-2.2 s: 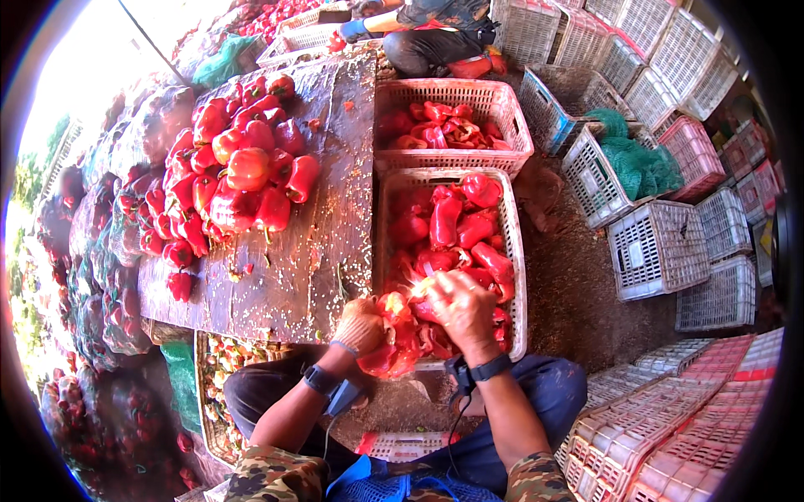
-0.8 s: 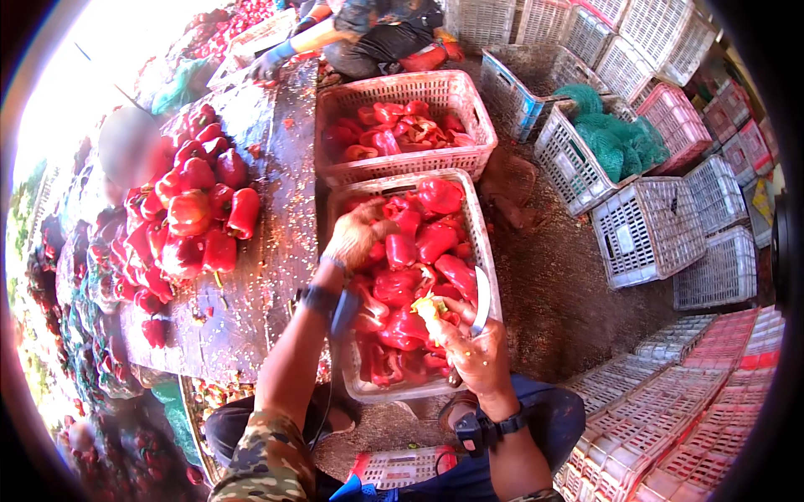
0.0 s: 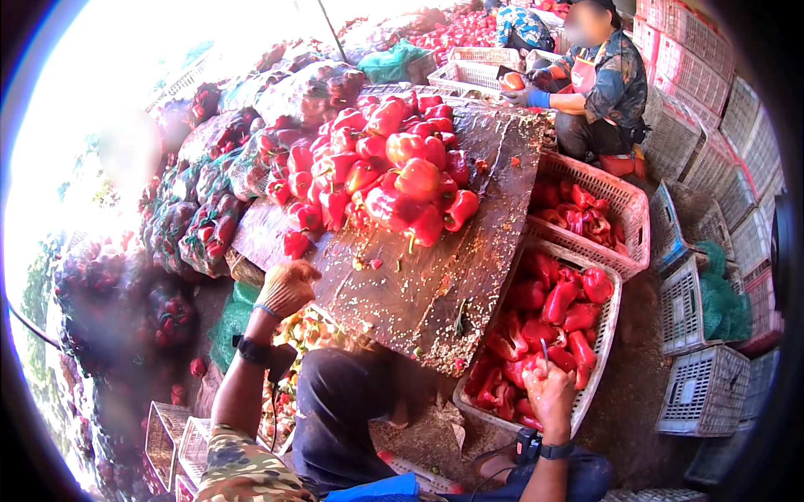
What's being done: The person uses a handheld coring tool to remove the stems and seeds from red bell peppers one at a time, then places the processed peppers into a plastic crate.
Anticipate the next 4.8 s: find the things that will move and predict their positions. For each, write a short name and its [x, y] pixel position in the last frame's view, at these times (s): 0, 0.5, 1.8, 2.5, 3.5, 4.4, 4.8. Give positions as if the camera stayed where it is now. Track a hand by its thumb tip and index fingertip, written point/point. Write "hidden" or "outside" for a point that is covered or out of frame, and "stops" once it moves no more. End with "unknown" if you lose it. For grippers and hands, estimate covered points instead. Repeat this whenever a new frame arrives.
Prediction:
small curved coring knife: [544, 354] hidden hidden hidden hidden [513, 368] [554, 354]
round red bell pepper with long stem: [418, 179] [418, 179] [418, 179] [462, 253] [464, 253] [513, 324] [522, 360]
long red bell pepper: [389, 207] [398, 212] [418, 270] stops
left hand: [319, 290]/[324, 277] [407, 225]/[411, 207] [414, 273]/[410, 273] [455, 267]/[472, 250] [463, 248]/[462, 237] [508, 307]/[519, 303] [513, 347]/[514, 340]
right hand: [531, 375]/[539, 365] [530, 386]/[532, 383] [524, 380]/[526, 377] [527, 382]/[528, 379] [527, 376]/[527, 378] [513, 379]/[503, 385] [526, 375]/[547, 337]

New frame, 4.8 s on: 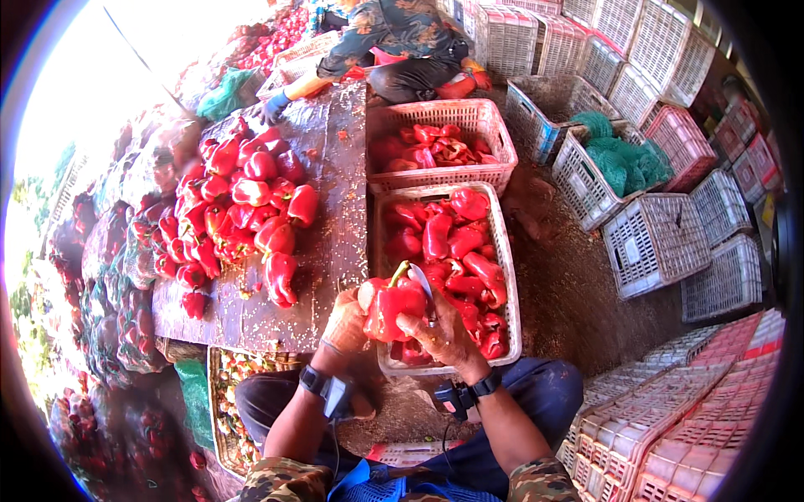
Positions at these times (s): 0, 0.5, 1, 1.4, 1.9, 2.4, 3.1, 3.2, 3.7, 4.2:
small curved coring knife: [423, 287] [421, 293] [423, 306] [419, 296] [455, 287] [430, 281] hidden hidden hidden hidden
round red bell pepper with long stem: [396, 307] [396, 312] [400, 328] [400, 316] [407, 324] [328, 288] [388, 341] [393, 344] [433, 347] [424, 329]
left hand: [385, 300]/[388, 292] [398, 305]/[380, 297] [390, 308]/[394, 315] [400, 308]/[384, 292] [371, 293]/[381, 303] [315, 270]/[323, 275] [393, 343]/[397, 338] [398, 345]/[403, 338] [438, 367]/[438, 347] [432, 320]/[428, 315]
right hand: [402, 319]/[412, 275] [399, 331]/[410, 285] [407, 334]/[405, 311] [407, 325]/[409, 304] [425, 314]/[422, 301] [421, 314]/[426, 289] [393, 349]/[394, 306] [399, 351]/[397, 307] [434, 359]/[439, 330] [473, 316]/[481, 297]

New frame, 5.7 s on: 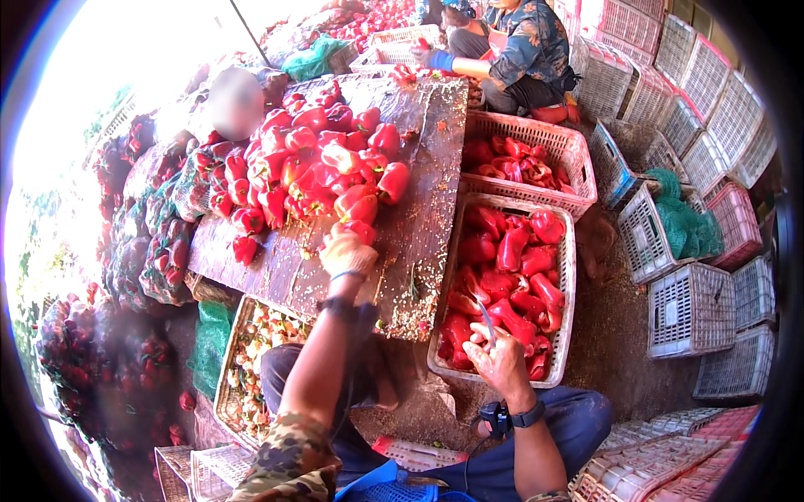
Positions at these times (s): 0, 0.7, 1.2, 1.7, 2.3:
small curved coring knife: [486, 321] [480, 321] [464, 311] [462, 340] [505, 307]
long red bell pepper: [356, 238] [342, 249] [429, 297] [449, 280] [469, 320]
left hand: [361, 249]/[342, 234] [344, 258]/[337, 256] [438, 288]/[433, 279] [448, 279]/[444, 268] [471, 329]/[464, 301]
right hand: [472, 346]/[479, 328] [463, 341]/[466, 333] [461, 321]/[445, 343] [452, 346]/[447, 368] [466, 346]/[486, 294]

